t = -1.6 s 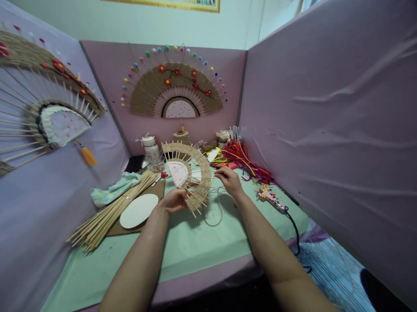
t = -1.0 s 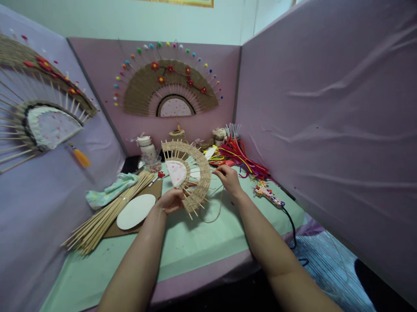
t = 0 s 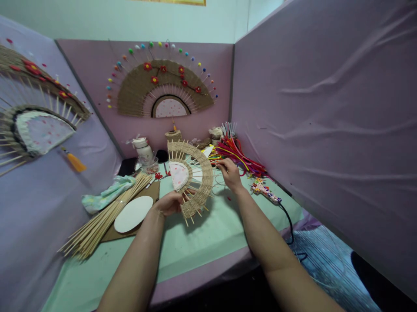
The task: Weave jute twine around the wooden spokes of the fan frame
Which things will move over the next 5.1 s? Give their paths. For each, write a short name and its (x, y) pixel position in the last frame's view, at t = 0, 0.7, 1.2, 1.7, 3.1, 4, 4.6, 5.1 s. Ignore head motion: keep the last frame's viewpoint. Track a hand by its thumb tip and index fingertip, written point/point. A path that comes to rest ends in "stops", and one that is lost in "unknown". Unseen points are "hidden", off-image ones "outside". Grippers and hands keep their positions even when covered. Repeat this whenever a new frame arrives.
woven fan frame with wooden spokes: (192, 176) (196, 178) (194, 185) (189, 194) (187, 202) (193, 206) (197, 209) (191, 219)
strand of jute twine: (216, 168) (218, 168) (216, 169) (211, 173) (211, 175) (216, 175) (218, 173) (215, 177)
left hand: (182, 205)/(198, 190) (183, 206)/(199, 195) (177, 179)/(188, 175) (178, 181)/(188, 179) (180, 187)/(188, 186) (186, 192)/(194, 193) (192, 194)/(200, 195) (184, 199)/(190, 203)
right hand: (218, 164)/(216, 166) (217, 165)/(216, 164) (214, 167)/(214, 167) (210, 171)/(209, 170) (211, 172)/(210, 173) (215, 172)/(216, 171) (217, 169)/(217, 170) (214, 174)/(215, 175)

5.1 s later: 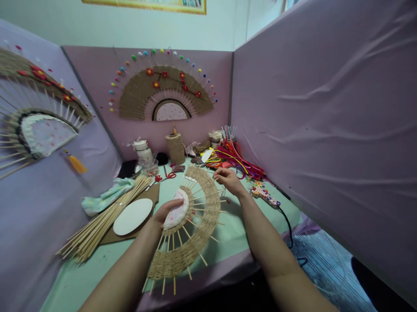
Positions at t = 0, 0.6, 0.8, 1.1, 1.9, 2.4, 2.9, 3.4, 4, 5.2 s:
woven fan frame with wooden spokes: (190, 222) (186, 235) (187, 235) (186, 234) (189, 238) (188, 240) (187, 242) (188, 244) (189, 246) (192, 242)
strand of jute twine: (215, 180) (212, 182) (211, 182) (211, 182) (210, 187) (210, 187) (210, 186) (211, 185) (208, 187) (211, 181)
left hand: (184, 202)/(190, 205) (181, 215)/(186, 218) (182, 215)/(186, 219) (183, 214)/(187, 220) (186, 220)/(191, 223) (184, 223)/(189, 225) (184, 222)/(188, 226) (187, 227)/(190, 229) (188, 229)/(191, 233) (191, 222)/(193, 224)
right hand: (213, 177)/(215, 178) (209, 178)/(212, 180) (210, 177)/(213, 180) (209, 179)/(211, 180) (208, 184)/(209, 185) (209, 185)/(209, 187) (208, 183)/(211, 184) (209, 182)/(211, 184) (208, 185)/(207, 187) (209, 180)/(210, 182)

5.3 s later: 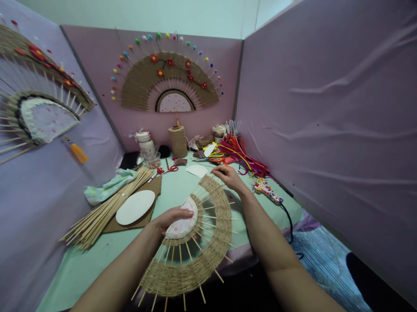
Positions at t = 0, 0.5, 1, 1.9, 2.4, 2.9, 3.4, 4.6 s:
woven fan frame with wooden spokes: (196, 233) (202, 230) (206, 228) (205, 234) (205, 235) (204, 232) (203, 231) (201, 230)
strand of jute twine: (213, 174) (211, 173) (206, 175) stops
left hand: (193, 215)/(196, 217) (196, 211)/(198, 211) (197, 187)/(197, 187) (196, 175)/(195, 178) (196, 176)/(195, 178) (193, 175)/(192, 178) (192, 174)/(193, 175) (185, 172)/(185, 173)
right hand: (213, 172)/(212, 174) (213, 167)/(208, 175) (207, 178)/(204, 176) (203, 177)/(203, 182) (204, 174)/(204, 180) (207, 173)/(206, 178) (209, 169)/(205, 180) (207, 172)/(206, 179)

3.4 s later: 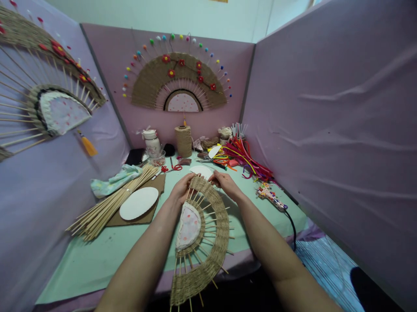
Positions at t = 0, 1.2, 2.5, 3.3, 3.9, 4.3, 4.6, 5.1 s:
woven fan frame with wooden spokes: (205, 232) (203, 231) (202, 229) (206, 224) (208, 221) (203, 216) (202, 208) (201, 205)
left hand: (196, 174)/(198, 175) (190, 171)/(190, 173) (187, 170)/(187, 171) (194, 174)/(198, 175) (197, 182)/(199, 175) (188, 174)/(196, 165) (183, 172)/(190, 163) (177, 169)/(183, 160)
right hand: (214, 170)/(209, 181) (212, 173)/(210, 180) (207, 182)/(210, 183) (209, 180)/(209, 184) (215, 168)/(212, 179) (215, 170)/(210, 181) (216, 172)/(214, 176) (219, 168)/(215, 176)

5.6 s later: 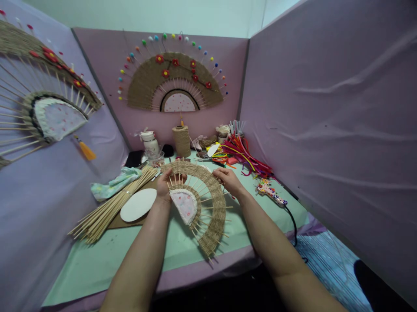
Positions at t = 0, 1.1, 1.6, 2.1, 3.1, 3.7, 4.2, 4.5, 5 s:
woven fan frame with wooden spokes: (201, 200) hidden (199, 199) (201, 188) (191, 181) (190, 179) (187, 174) (184, 171) (181, 168)

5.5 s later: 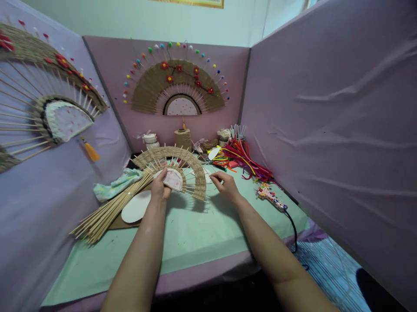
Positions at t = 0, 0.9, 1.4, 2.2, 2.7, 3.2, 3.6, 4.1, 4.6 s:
woven fan frame with wooden spokes: (176, 166) (178, 165) (175, 162) (156, 162) (160, 162) (157, 165) stops
strand of jute twine: (210, 177) (212, 179) (211, 176) (195, 165) (195, 144) (187, 144) (172, 141) (200, 158) (188, 149)
left hand: (168, 168)/(167, 163) (178, 171)/(179, 166) (194, 176)/(196, 166) (176, 170)/(181, 167) (177, 173)/(183, 169) (173, 175)/(177, 171) stops
right hand: (211, 177)/(209, 178) (210, 175)/(207, 177) (217, 168)/(206, 175) (193, 171)/(192, 168) (188, 127)/(188, 132) (175, 130)/(181, 132) (161, 134)/(164, 139) (210, 155)/(203, 154) unknown

